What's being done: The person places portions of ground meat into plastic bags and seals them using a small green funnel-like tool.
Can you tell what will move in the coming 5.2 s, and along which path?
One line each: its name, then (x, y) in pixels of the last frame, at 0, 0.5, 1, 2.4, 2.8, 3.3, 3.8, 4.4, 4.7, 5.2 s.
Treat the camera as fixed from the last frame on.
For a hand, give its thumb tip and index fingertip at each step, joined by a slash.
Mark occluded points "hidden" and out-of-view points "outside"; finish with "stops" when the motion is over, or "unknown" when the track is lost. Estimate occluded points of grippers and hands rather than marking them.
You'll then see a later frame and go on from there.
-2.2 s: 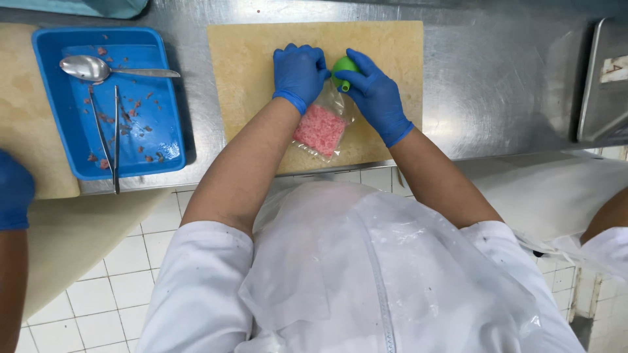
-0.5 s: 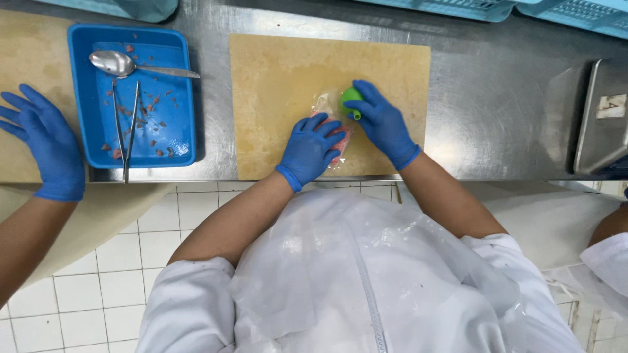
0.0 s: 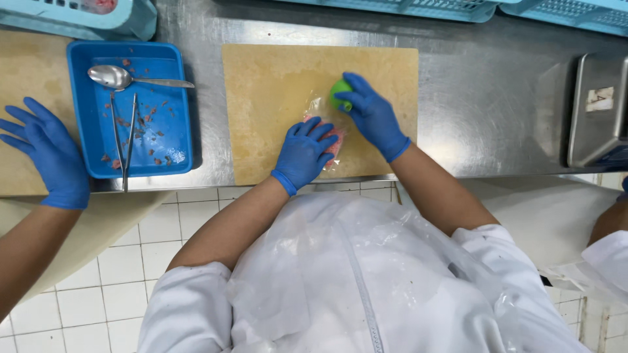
plastic bag of ground meat: (330, 137) (326, 141) (329, 142) (303, 131) (236, 55) outside stops
small green funnel: (341, 95) (350, 94) (352, 84) outside stops
left hand: (331, 156)/(336, 139) (323, 142)/(322, 127) (325, 143)/(325, 128) (249, 125)/(234, 73) (207, 29)/(209, 22) outside (291, 86)/(285, 62) (280, 87)/(283, 72) (283, 79)/(284, 63) (283, 83)/(282, 66)
right hand: (341, 105)/(337, 94) (348, 101)/(345, 92) (350, 91)/(347, 82) (332, 114)/(331, 114) (347, 114)/(341, 102) (362, 142)/(355, 135) (379, 131)/(369, 126) (464, 28)/(463, 17) outside outside

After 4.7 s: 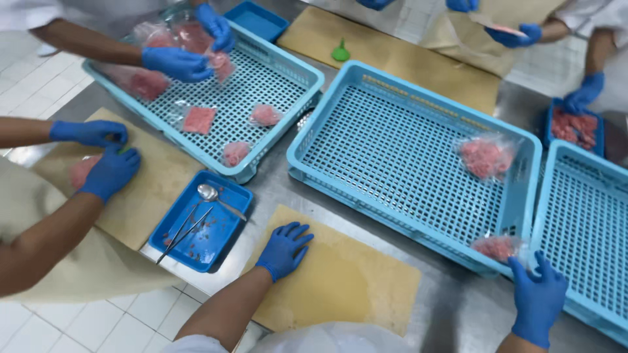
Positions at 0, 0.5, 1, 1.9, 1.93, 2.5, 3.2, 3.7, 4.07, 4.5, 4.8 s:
plastic bag of ground meat: (496, 247) (495, 250) (330, 291) (318, 284) (316, 286) (319, 293) (326, 275) (326, 271) (332, 280) (331, 276) (330, 282)
left hand: (306, 247)/(313, 236) (304, 249)/(310, 238) (309, 307)/(325, 255) (313, 291)/(320, 268) (314, 293)/(322, 269) (308, 278)/(311, 275) (304, 284)/(307, 285) (308, 276)/(307, 277) (313, 279)/(310, 281) (312, 289)/(313, 282) (312, 288)/(311, 286)
right hand: (515, 258)/(545, 254) (510, 253)/(512, 259) (348, 296)/(351, 295) (330, 295)/(333, 285) (331, 295)/(333, 287) (343, 290)/(341, 289) (341, 296)/(341, 295) (341, 292)/(337, 293) (349, 292)/(344, 293) (331, 301)/(332, 300) (330, 299)/(331, 298)

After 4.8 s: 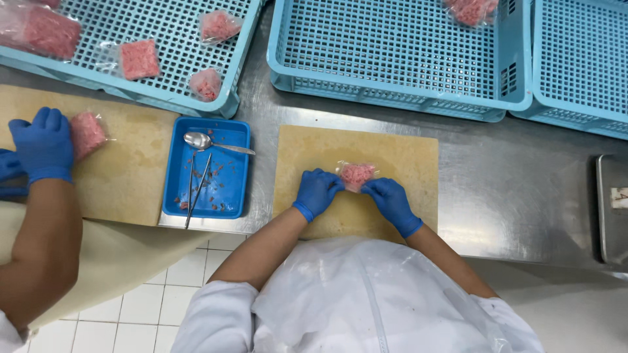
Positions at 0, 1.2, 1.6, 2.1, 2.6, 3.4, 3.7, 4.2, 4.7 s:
plastic bag of ground meat: (356, 176) (340, 183) (345, 180) (343, 177) (339, 176) (347, 178) (344, 181) (343, 185) (343, 188)
right hand: (363, 190)/(364, 189) (333, 153)/(337, 131) (337, 145)/(343, 123) (342, 147)/(348, 123) (340, 159)/(343, 135) (340, 147)/(347, 124) (336, 149)/(344, 125) (331, 167)/(331, 145) (327, 158)/(329, 135)

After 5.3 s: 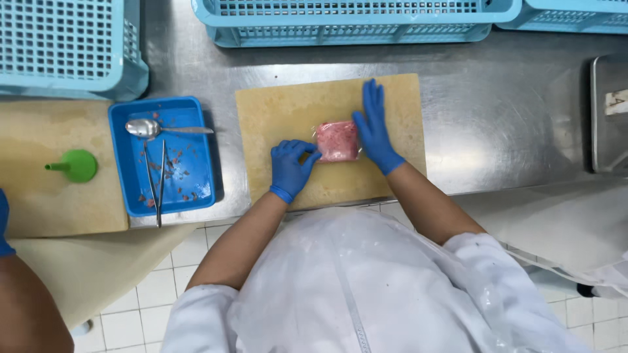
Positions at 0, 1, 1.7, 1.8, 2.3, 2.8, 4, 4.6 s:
small green funnel: (77, 166) (77, 166) (77, 166) (77, 166) (77, 166) (77, 166) (361, 111) (338, 107)
plastic bag of ground meat: (338, 141) (344, 155) (332, 147) (327, 148) (307, 174) (321, 155) (325, 157) (327, 156)
left hand: (319, 156)/(315, 152) (331, 154)/(327, 130) (312, 173)/(310, 171) (304, 172)/(308, 170) (295, 159)/(291, 151) (87, 160)/(42, 165) (324, 114)/(322, 108) (316, 132)/(318, 128)
right hand: (350, 117)/(360, 88) (373, 125)/(371, 118) (354, 130)/(353, 128) (351, 132)/(350, 130) (322, 149)/(319, 147) (333, 133)/(332, 131) (345, 117)/(342, 107) (335, 117)/(332, 107)

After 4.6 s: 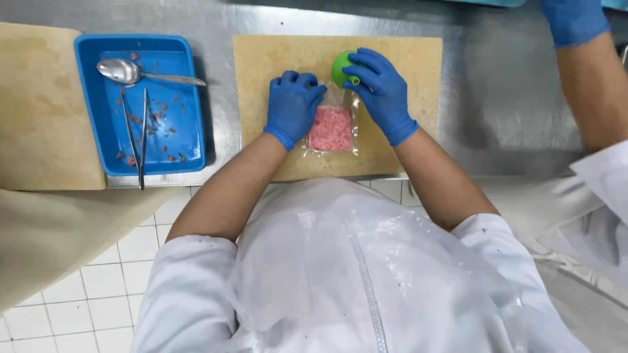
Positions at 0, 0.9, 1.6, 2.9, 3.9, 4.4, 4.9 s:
small green funnel: (346, 71) (351, 60) (336, 117) (325, 112) (330, 100) (317, 109) (331, 106)
plastic bag of ground meat: (332, 126) (326, 125) (320, 132) (310, 130) (302, 125) (306, 135) (303, 130)
left hand: (321, 98)/(324, 92) (318, 84)/(319, 83) (334, 81)/(328, 60) (323, 90)/(320, 77) (329, 85)/(318, 72) (319, 76)/(320, 72) (329, 91)/(318, 69)
right hand: (346, 82)/(345, 70) (351, 70)/(350, 57) (334, 105)/(339, 101) (321, 98)/(330, 101) (331, 83)/(345, 95) (315, 90)/(328, 102) (332, 90)/(349, 105)

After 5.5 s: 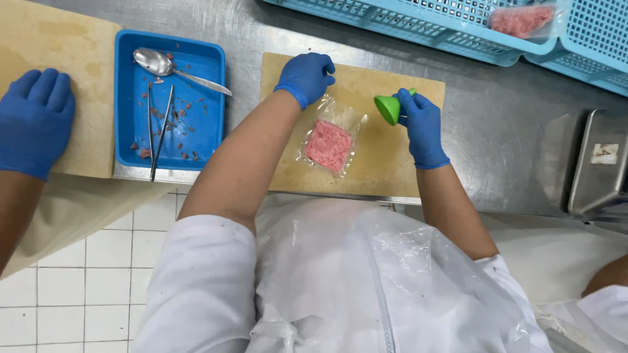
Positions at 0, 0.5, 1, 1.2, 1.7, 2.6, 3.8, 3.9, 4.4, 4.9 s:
small green funnel: (390, 107) (342, 137) (341, 168) (373, 164) (230, 154) outside outside outside hidden hidden
plastic bag of ground meat: (331, 142) (331, 142) (331, 142) (331, 142) (331, 142) (331, 142) (327, 134) (318, 129) (233, 69) outside
left hand: (336, 82)/(333, 74) (327, 92)/(327, 81) (313, 148)/(315, 126) (300, 145)/(299, 129) (223, 143)/(214, 134) (76, 114)/(38, 108) (318, 138)/(312, 136) (313, 135)/(307, 134) (227, 73)/(225, 79) outside
right hand: (392, 94)/(387, 99) (338, 113)/(343, 110) (311, 139)/(317, 129) (302, 149)/(304, 134) (378, 135)/(376, 128) (389, 120)/(387, 114) (369, 130)/(365, 128) (360, 134)/(358, 130) (338, 136)/(338, 123) (355, 128)/(348, 121)

